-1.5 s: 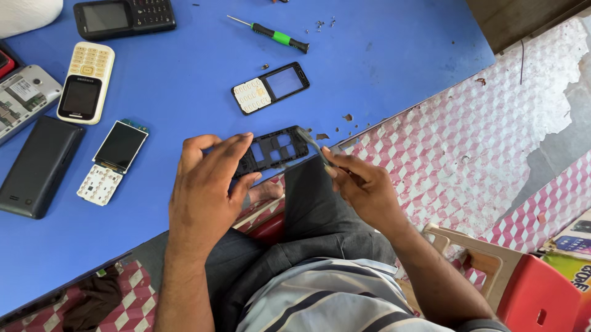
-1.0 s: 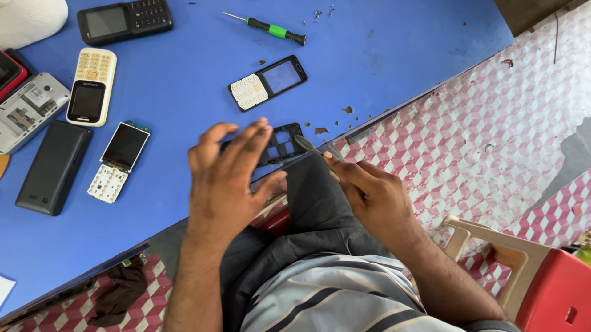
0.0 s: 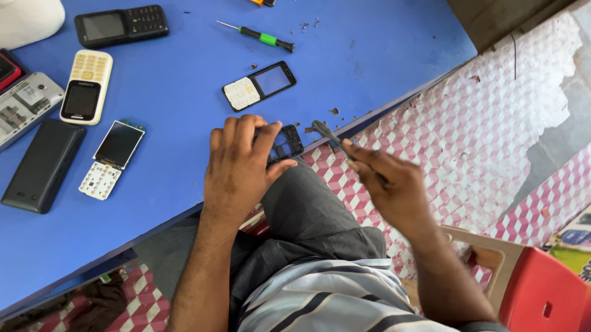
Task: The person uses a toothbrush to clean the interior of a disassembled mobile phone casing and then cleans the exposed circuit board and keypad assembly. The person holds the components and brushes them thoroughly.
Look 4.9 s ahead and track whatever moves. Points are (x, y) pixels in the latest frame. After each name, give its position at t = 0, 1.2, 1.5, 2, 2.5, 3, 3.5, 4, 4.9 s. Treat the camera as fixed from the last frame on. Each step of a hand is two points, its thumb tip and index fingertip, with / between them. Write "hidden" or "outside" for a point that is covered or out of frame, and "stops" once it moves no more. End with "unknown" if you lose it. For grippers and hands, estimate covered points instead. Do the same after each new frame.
black phone casing frame: (277, 146) (280, 144) (278, 145) (248, 165) (241, 146) (246, 143) (261, 139) (274, 142) (270, 138)
gray toothbrush: (344, 149) (323, 174) (314, 156) (280, 172) (303, 129) (305, 115) (304, 129) (305, 135) (299, 135)
left hand: (294, 170)/(277, 126) (272, 146)/(282, 127) (278, 151)/(282, 123) (273, 131)/(273, 104) (253, 136)/(254, 113) (253, 142)/(256, 122) (258, 143)/(262, 124) (272, 135)/(279, 120) (272, 140)/(275, 115)
right hand: (356, 166)/(350, 150) (329, 171)/(322, 161) (324, 161)/(316, 152) (298, 181)/(291, 165) (312, 166)/(318, 135) (308, 148)/(315, 119) (311, 159)/(317, 138) (318, 145)/(314, 129) (307, 139)/(306, 130)

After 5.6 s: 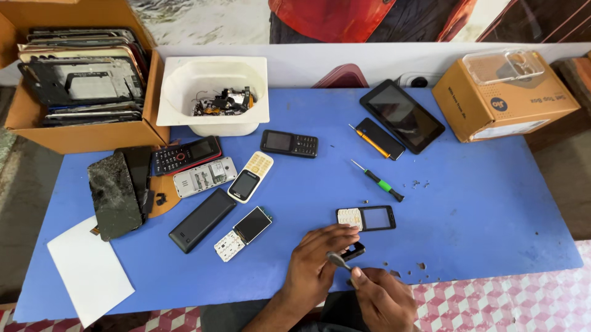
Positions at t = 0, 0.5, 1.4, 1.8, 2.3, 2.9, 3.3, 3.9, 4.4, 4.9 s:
black phone casing frame: (349, 254) (344, 256) (329, 242) (330, 241) (326, 248) (323, 241) (310, 233) (301, 219) (302, 223) (297, 220)
gray toothbrush: (351, 270) (345, 276) (360, 252) (344, 250) (339, 245) (342, 245) (342, 266) (330, 264) (347, 246) (339, 253)
left hand: (342, 252)/(354, 237) (341, 252)/(356, 235) (336, 245)/(339, 229) (328, 241)/(336, 223) (300, 237)/(337, 221) (311, 230)/(334, 226) (300, 220)/(318, 216) (282, 215)/(303, 206) (296, 227)/(299, 207) (284, 222)/(294, 202)
right hand: (357, 276)/(356, 268) (350, 283)/(350, 279) (365, 259)/(366, 257) (352, 257)/(353, 258) (350, 254)/(343, 245) (354, 255)/(345, 242) (358, 281)/(346, 265) (347, 276)/(334, 262) (359, 260)/(349, 243) (350, 267)/(344, 256)

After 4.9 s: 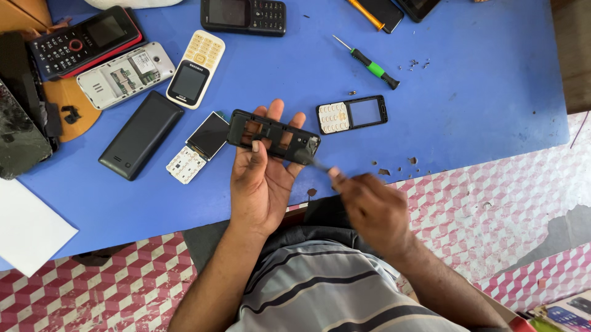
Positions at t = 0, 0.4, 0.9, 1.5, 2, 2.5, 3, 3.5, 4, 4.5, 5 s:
black phone casing frame: (273, 136) (274, 136) (275, 131) (278, 130) (268, 127) (276, 121) stops
gray toothbrush: (329, 171) (342, 160) (348, 151) (322, 167) (318, 170) (340, 149) (327, 156) (328, 154) (339, 146) (331, 150) (315, 166)
left hand: (256, 142)/(265, 110) (262, 142)/(259, 107) (265, 137)/(262, 102) (267, 138)/(264, 100) (257, 134)/(237, 97) (268, 138)/(265, 105) (266, 139)/(263, 105) (261, 137)/(260, 103) (258, 136)/(259, 101) (257, 136)/(258, 102) (261, 139)/(263, 107)
right hand: (341, 185)/(335, 174) (354, 173)/(346, 157) (361, 163)/(353, 149) (342, 177)/(327, 165) (338, 180)/(324, 167) (351, 161)/(345, 145) (340, 166)/(333, 155) (342, 164)/(334, 154) (347, 156)/(348, 156) (346, 160)/(338, 153) (331, 173)/(320, 162)

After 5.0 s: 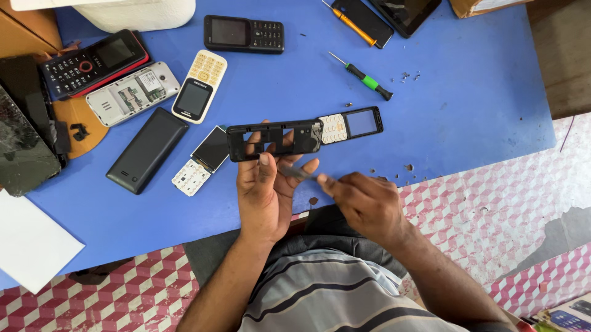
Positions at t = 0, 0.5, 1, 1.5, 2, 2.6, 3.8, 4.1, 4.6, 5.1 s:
black phone casing frame: (275, 139) (287, 152) (315, 146) (319, 144) (327, 144) stops
gray toothbrush: (318, 180) (341, 156) (354, 150) (348, 154) (352, 152) (350, 157) (336, 163) (352, 151) (365, 148) (364, 139)
left hand: (265, 156)/(266, 126) (292, 170)/(284, 156) (279, 164)/(297, 151) (294, 169)/(307, 141) (303, 169)/(315, 144) (305, 169)/(318, 145) (300, 167)/(311, 143) (301, 166)/(312, 145) (309, 170)/(313, 148) (313, 172)/(316, 149)
right hand: (333, 186)/(322, 176) (347, 166)/(344, 151) (360, 160)/(360, 144) (359, 162)/(354, 152) (358, 161)/(361, 159) (365, 164)/(362, 155) (347, 172)/(346, 161) (362, 162)/(362, 146) (372, 156)/(371, 149) (366, 155)/(372, 137)

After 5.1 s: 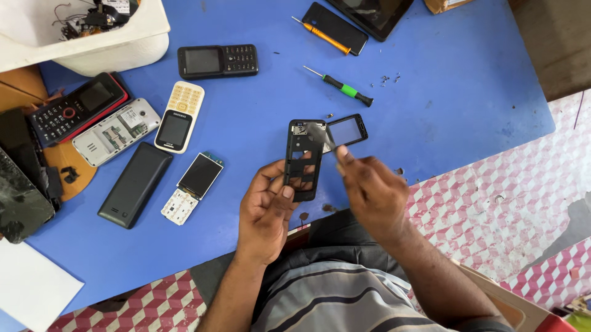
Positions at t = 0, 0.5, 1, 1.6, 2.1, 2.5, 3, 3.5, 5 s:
black phone casing frame: (304, 160) (301, 160) (300, 162) (287, 183) (277, 184) (279, 183) (280, 183) (279, 178) (276, 178)
gray toothbrush: (336, 150) (353, 144) (357, 153) (316, 184) (306, 193) (302, 190) (302, 189) (306, 190) (307, 193)
left hand: (290, 188)/(291, 165) (287, 187)/(291, 163) (286, 189)/(286, 156) (278, 191)/(277, 185) (267, 200)/(257, 144) (272, 196)/(262, 148) (276, 197)/(262, 151) (281, 195)/(267, 152) (278, 194)/(263, 166)
right hand: (341, 165)/(342, 148) (362, 151)/(360, 147) (358, 160)/(359, 148) (326, 188)/(319, 176) (315, 201)/(306, 185) (312, 195)/(304, 182) (312, 196)/(305, 182) stops

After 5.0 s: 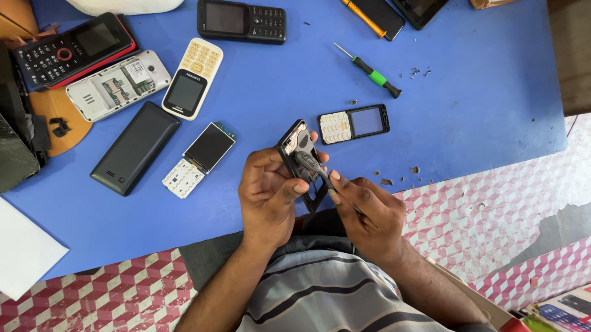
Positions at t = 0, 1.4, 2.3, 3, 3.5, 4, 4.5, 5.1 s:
black phone casing frame: (304, 166) (299, 170) (305, 164) (304, 177) (298, 177) (287, 178) (297, 187) (303, 188)
gray toothbrush: (330, 185) (326, 167) (332, 161) (344, 159) (337, 167) (347, 162) (359, 172) (356, 155)
left hand: (304, 184)/(290, 151) (295, 166)/(295, 147) (303, 165)/(306, 144) (287, 165)/(305, 146) (299, 164)/(329, 150) (245, 160)/(302, 148) (263, 178)/(313, 155) (278, 178)/(313, 150)
right hand: (334, 190)/(335, 172) (339, 175)/(333, 159) (346, 170)/(344, 158) (349, 164)/(350, 148) (342, 175)/(339, 162) (352, 168)/(354, 150) (358, 177)/(362, 158) (358, 168)/(359, 148)

